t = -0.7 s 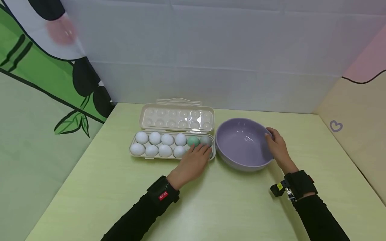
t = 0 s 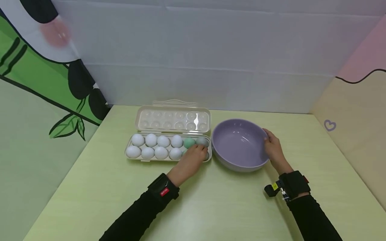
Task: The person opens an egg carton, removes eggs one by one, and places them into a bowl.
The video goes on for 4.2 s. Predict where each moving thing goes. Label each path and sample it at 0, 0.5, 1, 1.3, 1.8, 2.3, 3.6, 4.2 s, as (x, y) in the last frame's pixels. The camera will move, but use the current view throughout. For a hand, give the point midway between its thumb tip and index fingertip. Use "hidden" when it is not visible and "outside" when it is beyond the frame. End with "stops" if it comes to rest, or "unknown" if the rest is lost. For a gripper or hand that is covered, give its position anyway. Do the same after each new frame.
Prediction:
gray egg: (206, 155) (207, 142) (230, 137) (231, 140) (232, 145) (233, 150) (247, 149) (247, 149)
left hand: (197, 153) (198, 138) (220, 135) (225, 142) (227, 144) (227, 147) (198, 139) (200, 143)

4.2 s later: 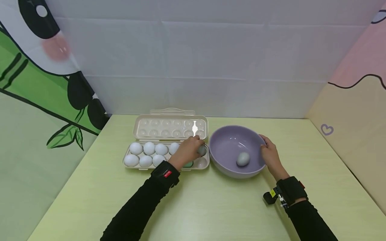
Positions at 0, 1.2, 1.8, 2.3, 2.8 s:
gray egg: (201, 150) (217, 138) (228, 145) stops
left hand: (197, 149) (211, 138) (222, 146) stops

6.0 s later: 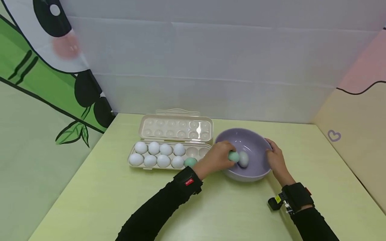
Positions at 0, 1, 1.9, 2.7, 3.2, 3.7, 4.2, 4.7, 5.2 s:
green egg: hidden (238, 163) (238, 155) stops
green egg: (191, 162) (191, 162) hidden (196, 157) (196, 157) (198, 149) (221, 142) (229, 142) (231, 144)

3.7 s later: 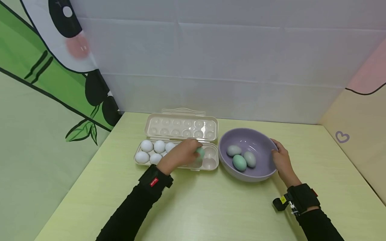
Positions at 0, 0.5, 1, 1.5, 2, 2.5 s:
green egg: (200, 153) (223, 147) (232, 148) (235, 149) (240, 152) (241, 151)
left hand: (192, 154) (219, 146) (228, 146) (230, 149) (235, 152) (235, 150)

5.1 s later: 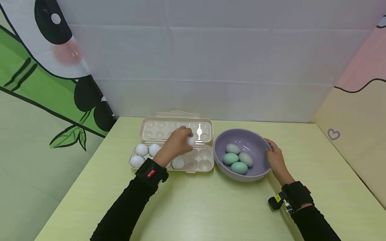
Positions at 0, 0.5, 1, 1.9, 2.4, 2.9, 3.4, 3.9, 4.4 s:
white egg: (190, 141) (213, 143) (220, 158) (224, 169) (225, 169) (219, 180) stops
left hand: (186, 142) (211, 144) (217, 154) (221, 162) (220, 162) (199, 147) (172, 165) (168, 172) (164, 168)

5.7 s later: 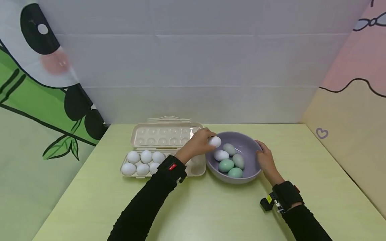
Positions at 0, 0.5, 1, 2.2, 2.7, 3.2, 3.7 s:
white egg: (215, 142) (220, 145) (225, 148) (225, 152) stops
left hand: (210, 141) (214, 148) (217, 149) (214, 144) (168, 146) (155, 158) (155, 157)

